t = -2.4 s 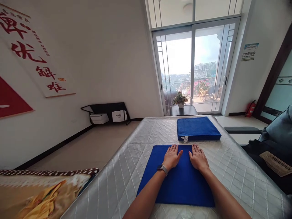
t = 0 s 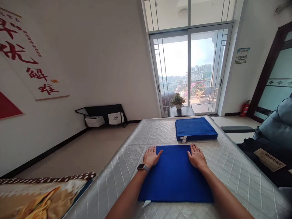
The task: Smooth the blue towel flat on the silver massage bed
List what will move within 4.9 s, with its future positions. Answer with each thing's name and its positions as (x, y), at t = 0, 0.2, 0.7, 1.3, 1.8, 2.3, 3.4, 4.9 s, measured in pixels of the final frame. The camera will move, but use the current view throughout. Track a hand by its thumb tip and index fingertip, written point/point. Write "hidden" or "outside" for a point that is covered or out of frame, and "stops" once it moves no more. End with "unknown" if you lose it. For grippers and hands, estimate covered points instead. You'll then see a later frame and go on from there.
left hand: (162, 150)/(156, 146) (176, 150)/(171, 145) (183, 153)/(180, 147) (164, 151)/(159, 146) (163, 151)/(158, 147) (162, 151)/(158, 147) (197, 162)/(195, 154) (161, 158)/(156, 151)
right hand: (189, 152)/(191, 145) (189, 152)/(192, 145) (189, 152)/(191, 145) (188, 152)/(191, 145) (187, 153)/(190, 145) (188, 154)/(191, 146) (193, 165)/(192, 154) (189, 167)/(192, 157)

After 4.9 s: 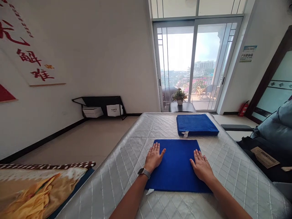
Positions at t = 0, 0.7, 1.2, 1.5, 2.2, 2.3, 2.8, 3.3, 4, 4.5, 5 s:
left hand: (165, 151)/(159, 145) (170, 152)/(165, 146) (194, 169)/(189, 157) (167, 166)/(162, 155) (161, 168)/(155, 157) (160, 168)/(155, 157) (164, 168)/(158, 156) (202, 184)/(198, 166) (163, 184)/(158, 167) (162, 185)/(157, 168) (173, 186)/(169, 169)

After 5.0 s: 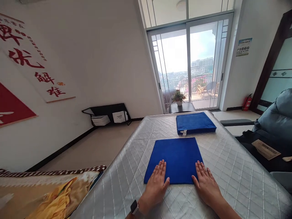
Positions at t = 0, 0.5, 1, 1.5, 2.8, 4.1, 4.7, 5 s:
left hand: (169, 178)/(166, 164) (184, 172)/(182, 159) (154, 168)/(153, 157) (153, 168)/(152, 158) (175, 153)/(172, 146) (161, 152)/(157, 145) (163, 151)/(158, 145) (178, 145)/(173, 140)
right hand: (192, 176)/(195, 164) (192, 177)/(195, 164) (191, 176)/(194, 164) (187, 155)/(189, 147) (189, 153)/(192, 146) (186, 142)/(188, 137) stops

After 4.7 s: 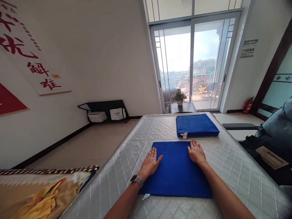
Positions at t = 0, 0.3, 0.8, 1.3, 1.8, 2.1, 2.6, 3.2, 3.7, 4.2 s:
left hand: (161, 157)/(156, 149) (178, 150)/(173, 144) (184, 148)/(181, 142) (161, 146)/(156, 142) (160, 147)/(156, 142) (160, 147)/(155, 142) (161, 147)/(156, 142) (174, 146)/(167, 141) (191, 150)/(188, 144) (168, 147)/(164, 142)

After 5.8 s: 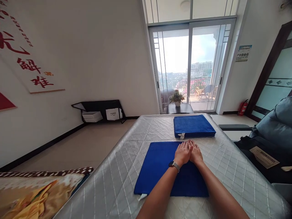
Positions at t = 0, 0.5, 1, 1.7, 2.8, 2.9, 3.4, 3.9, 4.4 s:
left hand: (192, 148)/(189, 143) (177, 148)/(173, 142) (162, 147)/(157, 142) (160, 148)/(155, 143) (192, 161)/(190, 151) (193, 162)/(191, 153) (161, 162)/(157, 153) (155, 163)/(151, 154) (155, 163)/(151, 154)

